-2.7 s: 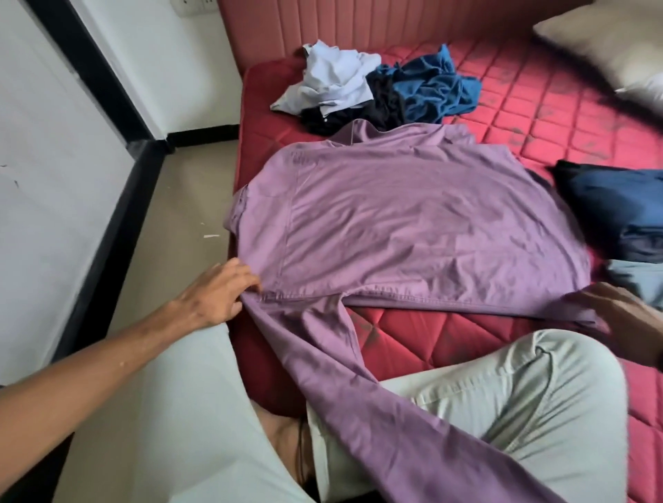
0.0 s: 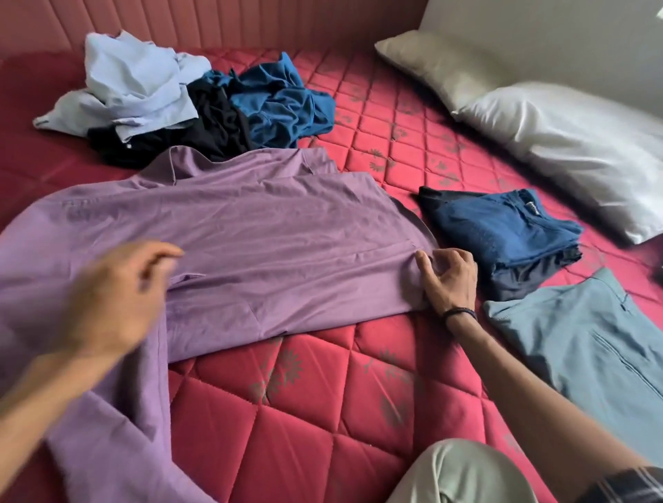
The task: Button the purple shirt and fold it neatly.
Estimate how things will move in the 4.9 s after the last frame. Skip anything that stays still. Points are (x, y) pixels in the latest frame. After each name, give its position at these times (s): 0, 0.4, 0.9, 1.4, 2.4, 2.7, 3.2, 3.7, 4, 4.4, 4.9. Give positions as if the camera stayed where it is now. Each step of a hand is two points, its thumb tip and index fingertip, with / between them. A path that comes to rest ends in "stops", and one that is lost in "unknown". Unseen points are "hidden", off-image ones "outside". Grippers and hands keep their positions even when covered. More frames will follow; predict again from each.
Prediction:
purple button-up shirt: (228, 254) (231, 241) (249, 235) (247, 247) (178, 319) (106, 362) (185, 269) (214, 258) (211, 259) (221, 258) (219, 260)
left hand: (207, 259)/(212, 254) (363, 260)/(357, 259) (362, 248)/(357, 246) (401, 302)/(381, 263) outside outside (35, 331)/(26, 312) (165, 326)/(155, 353) (151, 325)/(138, 324) (176, 345)/(161, 306) (160, 340)/(172, 320)
right hand: (422, 253)/(429, 259) (412, 265)/(425, 270) (417, 264)/(430, 270) (428, 266)/(425, 264) outside outside (409, 206)/(414, 197) (394, 274)/(402, 252) (406, 271)/(414, 259) (360, 312)/(342, 290) (386, 282)/(377, 286)

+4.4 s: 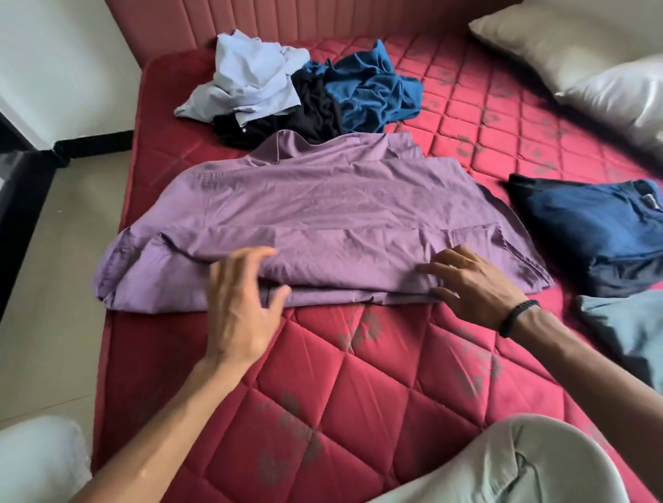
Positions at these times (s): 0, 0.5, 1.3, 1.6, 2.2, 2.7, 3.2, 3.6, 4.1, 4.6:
purple button-up shirt: (321, 226) (319, 228) (321, 227) (324, 231) (327, 228) (328, 295) (324, 289) (339, 290) (328, 285) (314, 324)
left hand: (284, 292)/(277, 259) (269, 288)/(280, 273) (251, 314)/(278, 289) (224, 322)/(251, 275) (129, 327)/(157, 289) (130, 393)/(131, 329) (178, 312)/(184, 293) (209, 198)/(195, 205) (183, 197)/(182, 205) (137, 324)/(131, 294)
right hand: (438, 289)/(423, 267) (469, 263)/(459, 266) (512, 283)/(508, 269) (525, 299)/(506, 260) (511, 311)/(458, 276) (546, 366)/(526, 336) (472, 282)/(473, 289) (448, 196)/(438, 185) (468, 198)/(460, 191) (530, 294)/(522, 295)

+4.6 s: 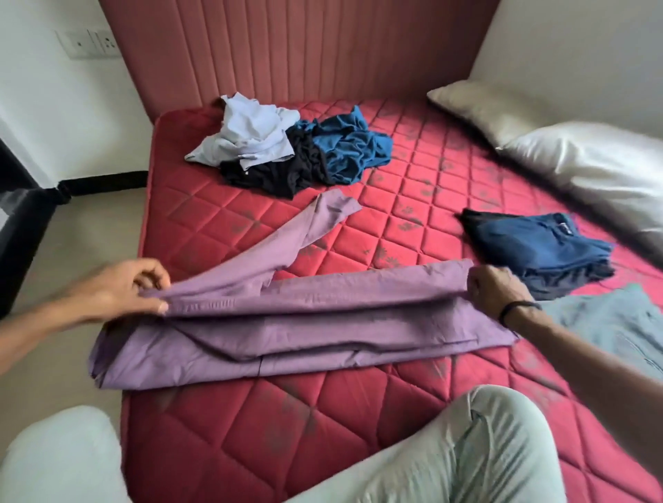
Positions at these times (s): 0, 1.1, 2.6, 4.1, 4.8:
purple button-up shirt: (311, 322) (298, 334) (312, 326) (325, 324) (320, 324)
left hand: (168, 321)/(164, 297) (190, 296)/(184, 317) (174, 365)/(181, 350) (278, 284)/(270, 272) (304, 305)/(295, 289)
right hand: (478, 297)/(473, 298) (295, 224)/(306, 210) (462, 285)/(445, 287) (405, 344)/(403, 312) (403, 333)/(400, 305)

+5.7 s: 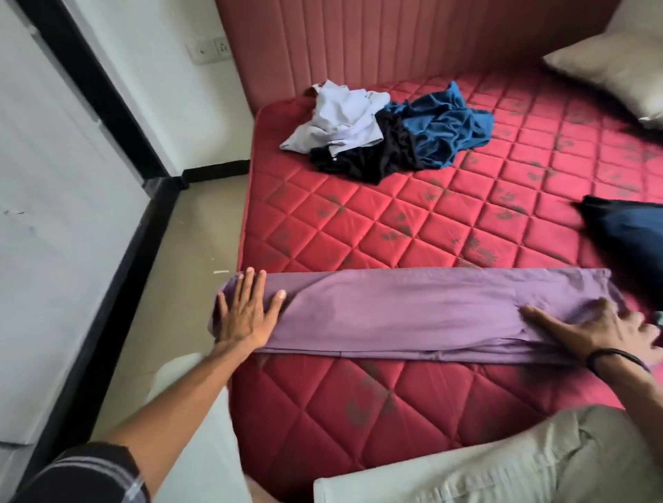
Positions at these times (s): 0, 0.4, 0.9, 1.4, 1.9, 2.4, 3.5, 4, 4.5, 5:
purple button-up shirt: (409, 313) (389, 313) (384, 312) (381, 308) (384, 310) (394, 307) (386, 317) (385, 316) (384, 315) (354, 304)
left hand: (279, 297)/(260, 276) (333, 275)/(324, 262) (447, 317)/(441, 318) (431, 311)/(443, 315) (450, 328)/(445, 326) (455, 355)/(440, 353) (477, 316)/(458, 277) (510, 344)/(498, 302) (540, 307)/(525, 305) (415, 291)/(435, 291)
right hand: (526, 312)/(601, 313) (570, 316)/(617, 320) (538, 340)/(526, 326) (547, 320)/(539, 308) (542, 352)/(533, 324) (561, 371)/(536, 357) (577, 297)/(563, 269) (566, 311)/(608, 309) (562, 298)/(569, 289) (479, 289)/(489, 270)

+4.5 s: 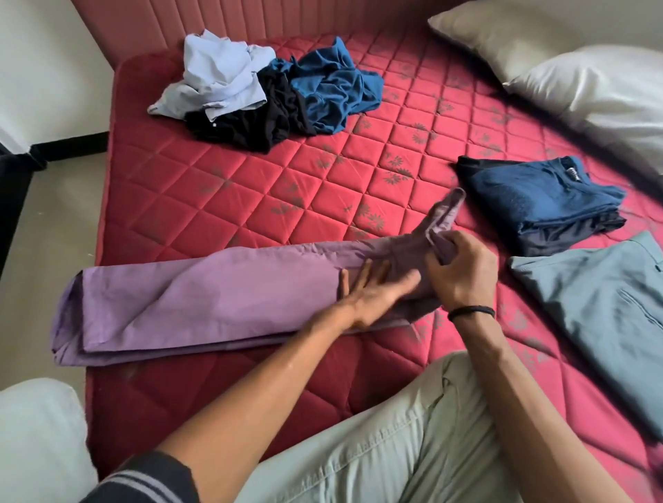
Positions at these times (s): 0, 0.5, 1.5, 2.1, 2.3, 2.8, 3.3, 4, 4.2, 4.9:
purple button-up shirt: (264, 296) (224, 291) (205, 293) (206, 292) (206, 292) (200, 301) (184, 303) (120, 295) (132, 304) (153, 307)
left hand: (406, 266)/(400, 265) (294, 265)/(314, 262) (281, 272)/(269, 282) (286, 254)/(276, 275) (293, 266)/(277, 280) (282, 267)/(259, 293) (273, 245)/(255, 264) (70, 292)/(82, 296) (77, 291)/(59, 278) (121, 300)/(95, 283)
right hand: (425, 254)/(431, 245) (350, 256)/(361, 235) (319, 281)/(328, 254) (307, 296)/(323, 257) (318, 284)/(328, 252) (322, 281)/(356, 250) (362, 229)/(331, 246) (138, 318)/(150, 270) (142, 332)/(149, 284) (169, 272)/(214, 244)

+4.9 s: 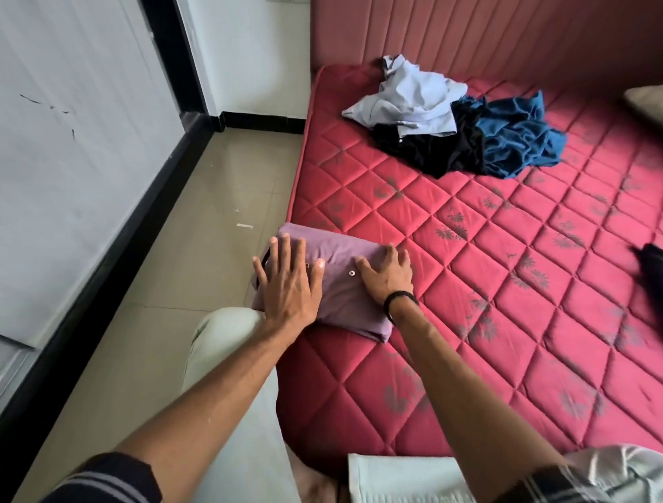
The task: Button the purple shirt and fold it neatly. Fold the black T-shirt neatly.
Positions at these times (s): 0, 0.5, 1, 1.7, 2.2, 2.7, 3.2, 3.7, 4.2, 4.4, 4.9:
purple button-up shirt: (331, 280) (335, 276) (357, 318) (393, 343) (397, 350) (548, 358) outside outside outside outside outside
left hand: (317, 265)/(297, 244) (311, 259)/(299, 256) (329, 253)/(382, 296) (372, 326)/(344, 321) (356, 317)/(334, 295) (559, 311)/(533, 311) outside outside outside outside outside
right hand: (356, 256)/(390, 246) (359, 282)/(371, 276) (377, 357)/(360, 347) (438, 337)/(445, 369) (435, 350)/(439, 362) (633, 347)/(586, 340) outside outside outside outside outside

